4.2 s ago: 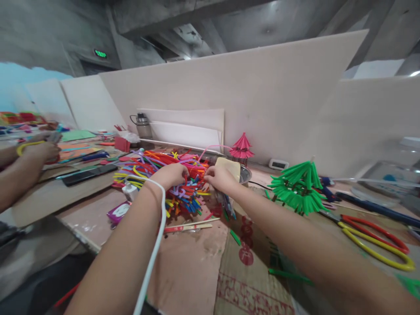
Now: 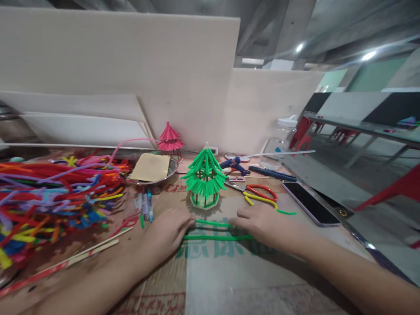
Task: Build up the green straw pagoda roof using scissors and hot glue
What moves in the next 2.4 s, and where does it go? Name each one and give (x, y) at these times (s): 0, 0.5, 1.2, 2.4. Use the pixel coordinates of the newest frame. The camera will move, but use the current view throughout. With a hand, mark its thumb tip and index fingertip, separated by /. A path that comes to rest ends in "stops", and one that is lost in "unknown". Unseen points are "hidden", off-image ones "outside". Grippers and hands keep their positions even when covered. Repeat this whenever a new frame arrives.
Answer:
long green pipe cleaner: (224, 226) (230, 209) (235, 203) (228, 209)
left hand: (192, 221)/(192, 227) (191, 214)/(186, 223) (191, 211)/(188, 218) (190, 210)/(184, 219)
right hand: (245, 222)/(236, 226) (278, 199)/(274, 202) (285, 195)/(287, 198) (260, 211)/(253, 212)

